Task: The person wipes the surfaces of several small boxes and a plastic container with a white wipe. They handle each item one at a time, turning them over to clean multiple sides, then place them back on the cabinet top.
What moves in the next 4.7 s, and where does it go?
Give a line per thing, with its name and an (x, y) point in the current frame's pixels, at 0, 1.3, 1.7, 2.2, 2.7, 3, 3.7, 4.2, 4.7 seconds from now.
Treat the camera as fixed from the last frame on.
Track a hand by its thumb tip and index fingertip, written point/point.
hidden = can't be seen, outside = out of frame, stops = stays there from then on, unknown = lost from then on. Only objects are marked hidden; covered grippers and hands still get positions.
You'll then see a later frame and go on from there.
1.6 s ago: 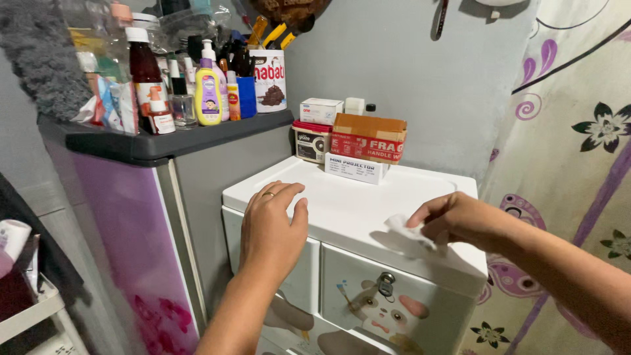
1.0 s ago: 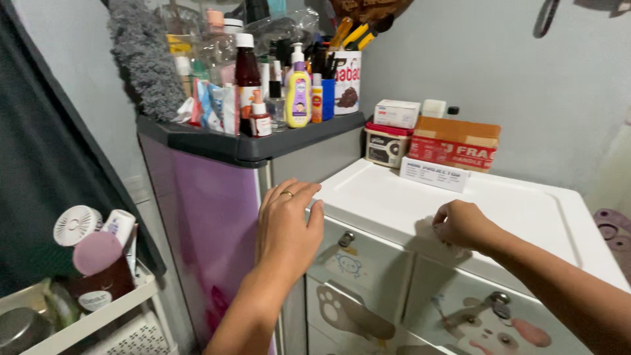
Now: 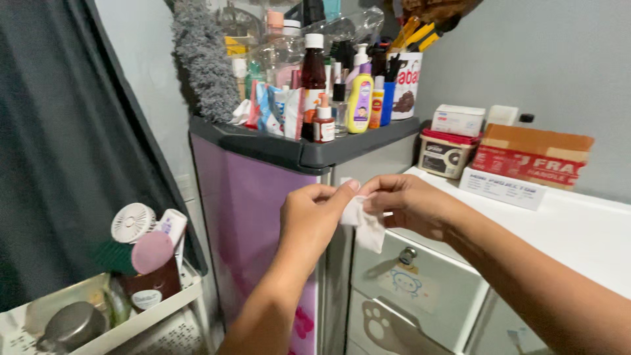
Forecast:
white wipe: (363, 217) (544, 235) (454, 220) (352, 217) (276, 229) (266, 251) (224, 265) (225, 273) (244, 260)
clear plastic container with small packets inside: (65, 306) (65, 306) (65, 306) (65, 306) (65, 306) (65, 306) (65, 306) (112, 288) (102, 280)
clear container lid with yellow seal: (65, 297) (65, 297) (65, 297) (65, 297) (65, 297) (65, 297) (65, 297) (112, 281) (102, 271)
left hand: (350, 188)/(343, 203) (528, 220)/(494, 207) (438, 210)/(429, 219) (323, 212)/(323, 229) (197, 229)/(198, 212) (127, 233)/(128, 220) (104, 258)/(106, 246) (89, 327)/(108, 275) (105, 297)/(100, 246)
right hand: (368, 201)/(362, 199) (549, 194)/(535, 200) (490, 233)/(482, 199) (360, 214)/(353, 205) (282, 225)/(274, 220) (270, 241)/(261, 243) (216, 250)/(216, 258) (218, 259)/(219, 267) (243, 246)/(237, 251)

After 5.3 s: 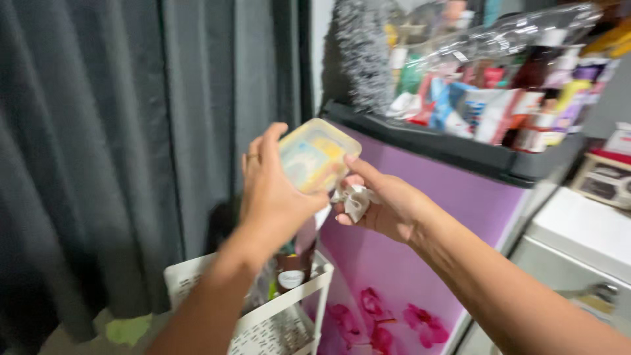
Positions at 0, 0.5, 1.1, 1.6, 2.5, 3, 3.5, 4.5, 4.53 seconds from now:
white wipe: (355, 201) (537, 246) outside outside outside outside outside outside outside
clear plastic container with small packets inside: (315, 162) (520, 208) outside outside outside outside outside outside outside
clear container lid with yellow seal: (314, 153) (511, 199) outside outside outside outside outside outside outside
left hand: (323, 191)/(279, 123) (530, 237)/(470, 186) outside outside (630, 225)/(619, 223) outside/(618, 245) outside/(623, 240) outside outside
right hand: (350, 159)/(344, 183) (521, 208)/(505, 219) outside outside outside outside outside outside outside

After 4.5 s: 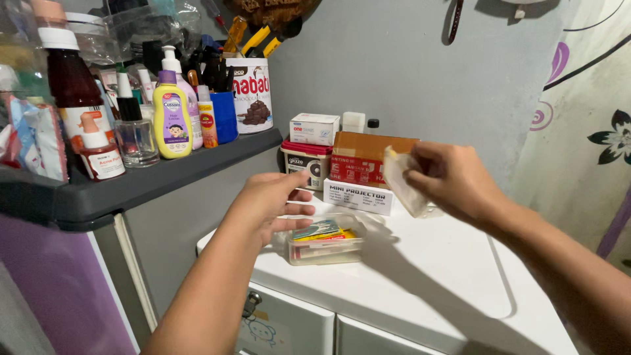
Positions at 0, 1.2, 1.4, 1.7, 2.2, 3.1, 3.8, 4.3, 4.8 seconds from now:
white wipe: (414, 164) (178, 176) (159, 281) (132, 172) (75, 163) (225, 118) (262, 133) (247, 135) (265, 128)
clear container lid with yellow seal: (405, 182) (201, 224) (185, 208) (184, 197) (209, 162) (211, 189) (199, 179) (216, 157) (207, 161)
left hand: (303, 171)/(302, 186) (146, 193)/(176, 182) (117, 190)/(155, 180) (122, 177)/(161, 161) (127, 152)/(160, 138) (156, 147)/(177, 145) (130, 154)/(146, 150) (148, 164)/(171, 143) (140, 155)/(162, 136)
right hand: (407, 177)/(422, 176) (183, 185)/(173, 165) (181, 288)/(157, 275) (179, 225)/(135, 190) (126, 272)/(92, 207) (238, 130)/(223, 109) (277, 131)/(261, 114) (258, 147)/(255, 133) (282, 123)/(271, 101)

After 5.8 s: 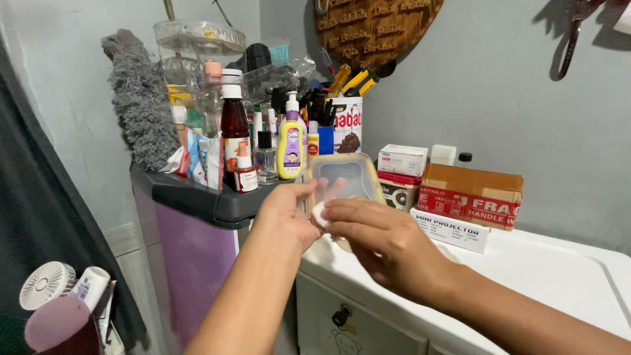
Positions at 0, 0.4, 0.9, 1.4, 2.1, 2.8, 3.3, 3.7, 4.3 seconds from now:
white wipe: (321, 213) (342, 201) (384, 192) (372, 186) (401, 182) (391, 171) (384, 165) (370, 192) (404, 156)
clear container lid with yellow seal: (345, 187) (341, 186) (358, 175) (362, 158) (366, 176) (385, 195) (364, 179) (360, 182) (381, 180)
left hand: (314, 181)/(320, 179) (312, 178)/(313, 169) (320, 170)/(326, 162) (348, 157)/(357, 140) (345, 167)/(372, 162) (351, 156)/(391, 161) (318, 151)/(360, 151) (319, 158)/(355, 157) (355, 165)/(369, 150)
right hand: (352, 241)/(329, 227) (357, 230)/(348, 225) (405, 175)/(395, 180) (379, 227)/(369, 205) (409, 182)/(403, 166) (382, 177)/(376, 159) (399, 178)/(384, 170) (378, 205)/(372, 198) (414, 165)/(406, 155)

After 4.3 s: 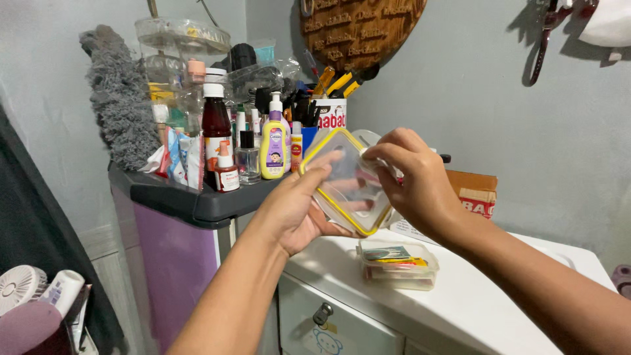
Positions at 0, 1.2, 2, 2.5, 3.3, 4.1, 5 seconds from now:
white wipe: (369, 158) hidden (417, 179) hidden hidden (423, 181) (413, 212)
clear container lid with yellow seal: (348, 181) (340, 186) (338, 166) (367, 163) (383, 162) (341, 168) (351, 167)
left hand: (321, 166)/(338, 152) (321, 176)/(328, 164) (317, 161)/(326, 142) (350, 152)/(361, 136) (373, 149)/(386, 140) (315, 153)/(328, 150) (329, 149)/(336, 144)
right hand: (378, 167)/(369, 157) (387, 235)/(375, 230) (424, 175)/(419, 170) (385, 220)/(372, 216) (388, 211)/(382, 206) (430, 165)/(424, 166) (402, 218)/(392, 209)

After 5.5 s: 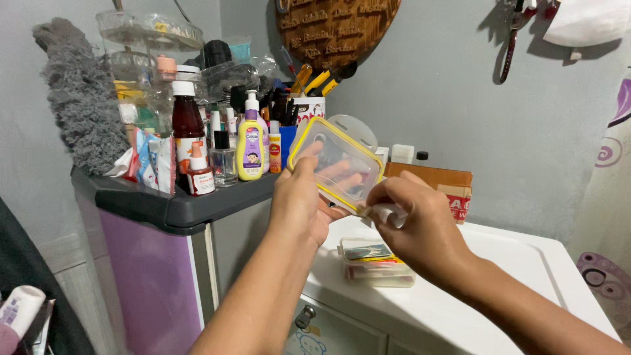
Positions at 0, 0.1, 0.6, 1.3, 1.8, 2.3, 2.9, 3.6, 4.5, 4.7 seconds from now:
white wipe: (388, 214) (385, 218) (387, 211) (376, 207) (374, 208) (381, 223) (382, 206) (386, 189) (392, 192) (392, 190)
clear container lid with yellow seal: (336, 166) (340, 167) (352, 154) (353, 169) (356, 167) (359, 172) (391, 189) (389, 186) (394, 172) (393, 168)
left hand: (312, 155)/(321, 143) (314, 158)/(321, 144) (334, 155)/(338, 134) (344, 203)/(354, 150) (345, 200)/(361, 161) (333, 194)/(363, 162) (360, 209)/(383, 181) (376, 201)/(381, 158) (376, 210)/(373, 178) (372, 202)/(368, 171)
right hand: (376, 218)/(376, 205) (369, 219)/(373, 208) (372, 211)/(382, 208) (364, 218)/(370, 203) (361, 215)/(368, 200) (375, 222)/(367, 208) (368, 212)/(371, 192) (374, 199)/(379, 184) (399, 162)/(394, 167) (396, 162)/(386, 166)

